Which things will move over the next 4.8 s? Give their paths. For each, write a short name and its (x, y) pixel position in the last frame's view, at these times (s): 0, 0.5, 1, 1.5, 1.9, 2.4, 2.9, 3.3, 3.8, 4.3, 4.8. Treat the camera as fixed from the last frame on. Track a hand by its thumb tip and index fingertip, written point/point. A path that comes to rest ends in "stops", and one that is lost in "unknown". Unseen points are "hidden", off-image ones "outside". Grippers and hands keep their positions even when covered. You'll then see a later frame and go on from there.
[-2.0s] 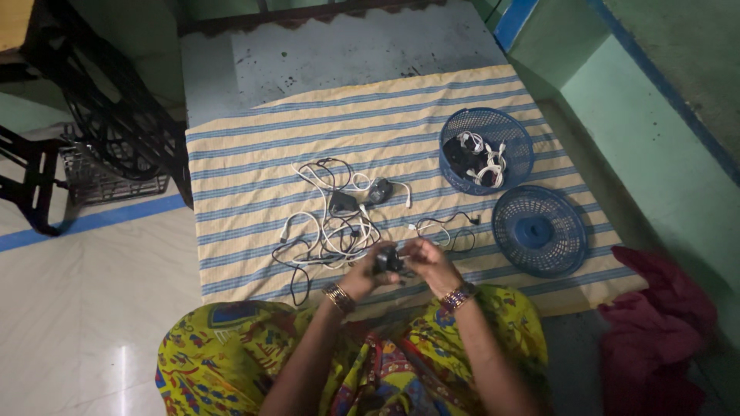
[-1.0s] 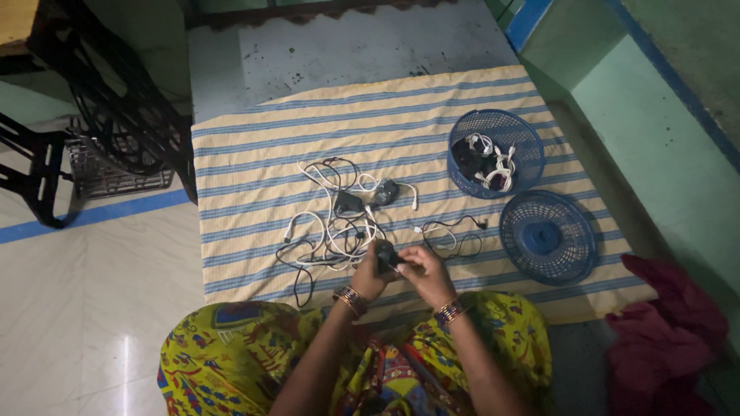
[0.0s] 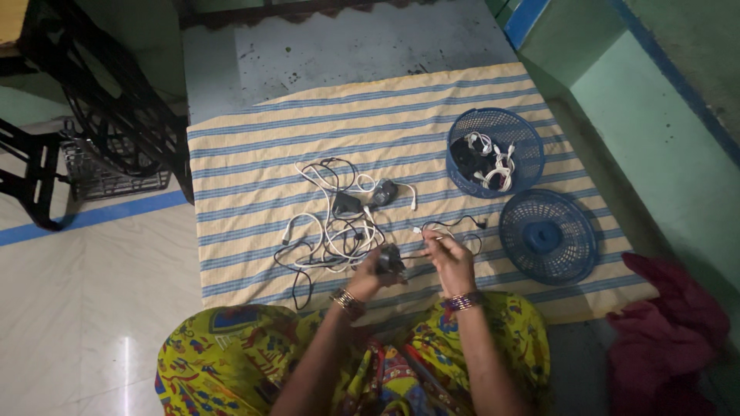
black charger with wrapped cord: (390, 260) (388, 263) (391, 262) (394, 265) (393, 264) (377, 252) (382, 262) (384, 267) (386, 266) (380, 266) (385, 262)
left hand: (401, 277)/(396, 249) (395, 265)/(395, 249) (403, 274)/(399, 253) (407, 277)/(395, 243) (408, 277)/(389, 238) (393, 259)/(369, 228) (371, 239)/(385, 245) (375, 240)/(389, 255) (377, 241)/(383, 242) (368, 240)/(380, 243) (371, 242)/(386, 249)
right hand: (432, 241)/(428, 233) (418, 251)/(409, 234) (412, 262)/(410, 250) (410, 264)/(410, 256) (412, 264)/(412, 252) (396, 264)/(398, 246) (403, 260)/(402, 247) (401, 269)/(400, 263) (399, 267)/(396, 262) (391, 278)/(388, 266) (401, 263)/(403, 251)

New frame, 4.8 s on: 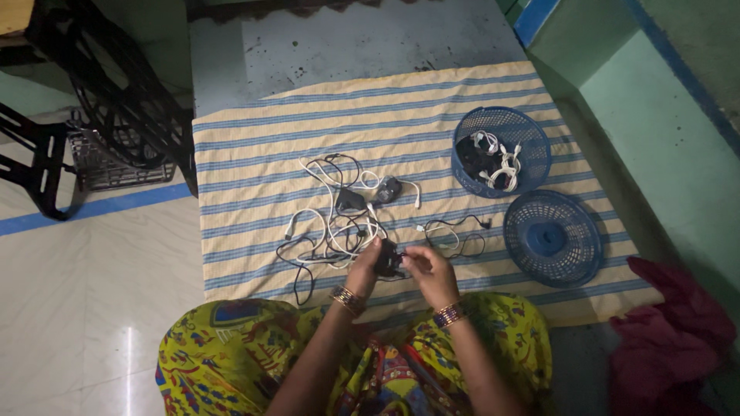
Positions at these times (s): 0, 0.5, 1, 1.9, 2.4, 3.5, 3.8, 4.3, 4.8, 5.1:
right hand: (405, 262)/(407, 250) (400, 262)/(403, 248) (387, 268)/(396, 250) (392, 262)/(398, 251) (389, 267)/(399, 243) (388, 265)/(389, 259) (388, 264)/(387, 254) (392, 260)/(394, 255) (396, 263)/(402, 241) (393, 269)/(394, 255)

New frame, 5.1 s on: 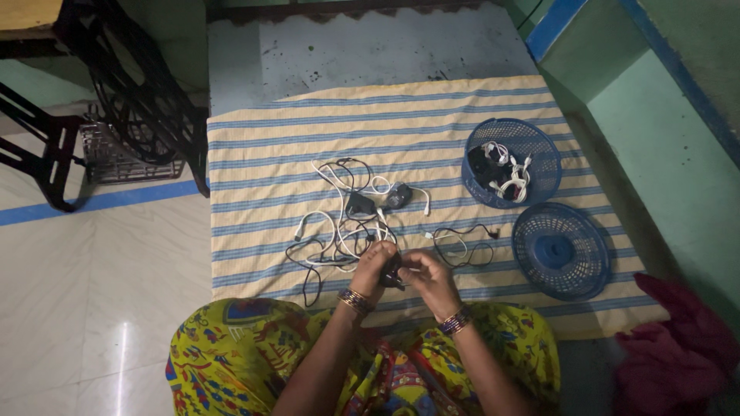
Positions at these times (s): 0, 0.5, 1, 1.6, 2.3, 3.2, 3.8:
right hand: (400, 273)/(401, 259) (401, 279)/(395, 267) (394, 283)/(391, 272) (407, 268)/(414, 255) (398, 269)/(403, 265) (426, 252)/(426, 252) (407, 270)/(405, 264)

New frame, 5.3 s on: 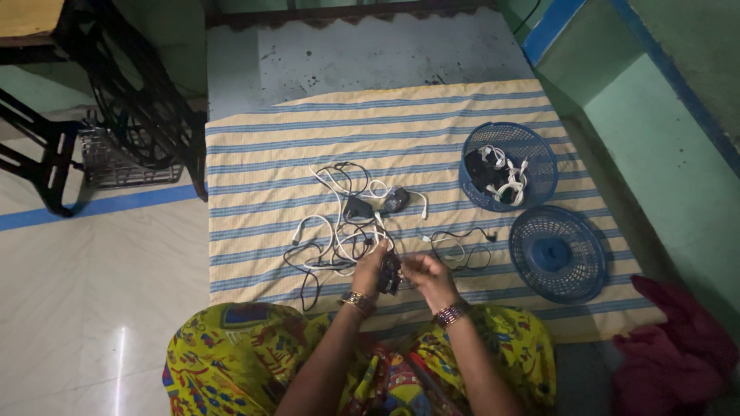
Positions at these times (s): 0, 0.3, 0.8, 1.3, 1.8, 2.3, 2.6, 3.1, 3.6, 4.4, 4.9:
black charger with wrapped cord: (390, 273) (394, 273) (390, 272) (398, 276) (400, 277) (397, 275) (397, 280) (394, 272) (393, 267) (464, 191) (493, 160)
tangled white cables: (347, 235) (347, 235) (347, 235) (347, 235) (347, 235) (347, 235) (347, 235) (347, 235) (347, 235) (347, 235) (333, 207)
left hand: (382, 242)/(393, 256) (389, 244)/(392, 252) (379, 241)/(389, 256) (390, 247)/(387, 258) (390, 248)/(397, 268) (390, 248)/(397, 260) (392, 252)/(401, 262) (391, 245)/(388, 254) (378, 238)/(389, 250) (344, 243)/(365, 240) (363, 240)/(370, 244)
right hand: (404, 268)/(406, 262) (407, 270)/(405, 268) (408, 270)/(402, 268) (409, 265)/(408, 267) (415, 262)/(413, 260) (410, 271)/(407, 268) (410, 269)/(412, 270) (410, 264)/(404, 266) (411, 264)/(406, 260) (464, 198)/(469, 188) (483, 166)/(503, 159)

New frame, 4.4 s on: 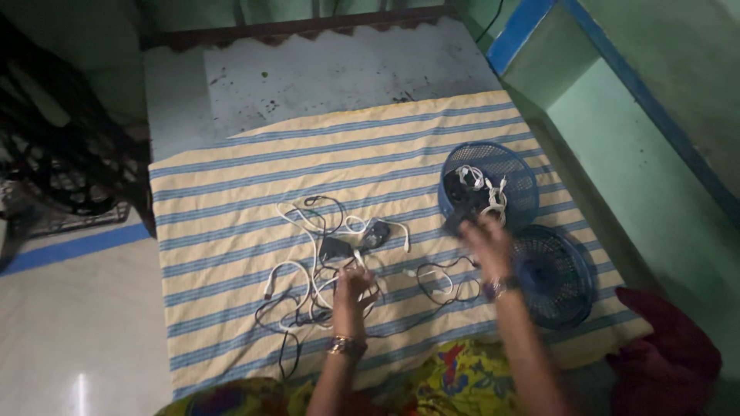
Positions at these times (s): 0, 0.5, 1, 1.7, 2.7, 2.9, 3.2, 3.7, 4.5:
black charger with wrapped cord: (465, 220) (493, 183) stops
black charger with loose cord: (335, 248) (335, 248) (354, 227) (462, 238) (496, 275) (546, 286) (549, 312) (487, 272) (498, 271)
tangled white cables: (324, 281) (329, 254) (335, 257) (355, 257) (342, 263) (343, 264) (329, 271) (329, 276) (347, 261)
left hand: (340, 275)/(362, 271) (360, 272)/(367, 276) (363, 271)/(368, 267) (353, 266)/(360, 267) (363, 272)/(359, 262) (327, 268)/(325, 265) (327, 267)/(326, 264) (372, 278)/(374, 275) (378, 275)/(382, 284)
right hand: (465, 225)/(470, 213) (482, 187)/(502, 180) (366, 246)/(364, 227) (451, 241)/(465, 235) (478, 244)/(474, 245) (531, 248)/(518, 246) (535, 266)/(508, 267) (479, 258)/(470, 258) (502, 258)/(483, 254)

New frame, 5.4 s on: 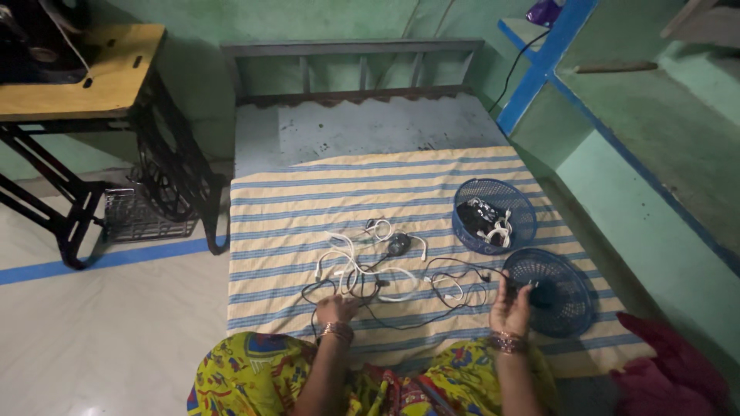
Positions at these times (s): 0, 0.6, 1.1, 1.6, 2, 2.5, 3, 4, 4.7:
black charger with loose cord: (526, 294) (469, 287) (536, 295) (422, 310) (452, 292) (487, 284) (424, 292) (553, 255) (540, 207)
tangled white cables: (354, 268) (349, 254) (343, 268) (349, 270) (343, 261) (347, 256) (345, 263) (354, 267) (342, 279)
left hand: (345, 285)/(347, 288) (403, 283)/(400, 279) (364, 282)/(365, 281) (407, 325)/(394, 308) (373, 285)/(376, 273) (371, 277)/(372, 267) (393, 285)/(392, 282) (368, 293)/(364, 290) (390, 244)/(405, 256)
right hand: (533, 280)/(514, 267) (486, 287)/(459, 282) (531, 292)/(525, 285) (407, 321)/(410, 319) (446, 304)/(442, 301) (465, 278)/(465, 276) (416, 298)/(422, 275) (528, 249)/(536, 247) (512, 201)/(512, 206)

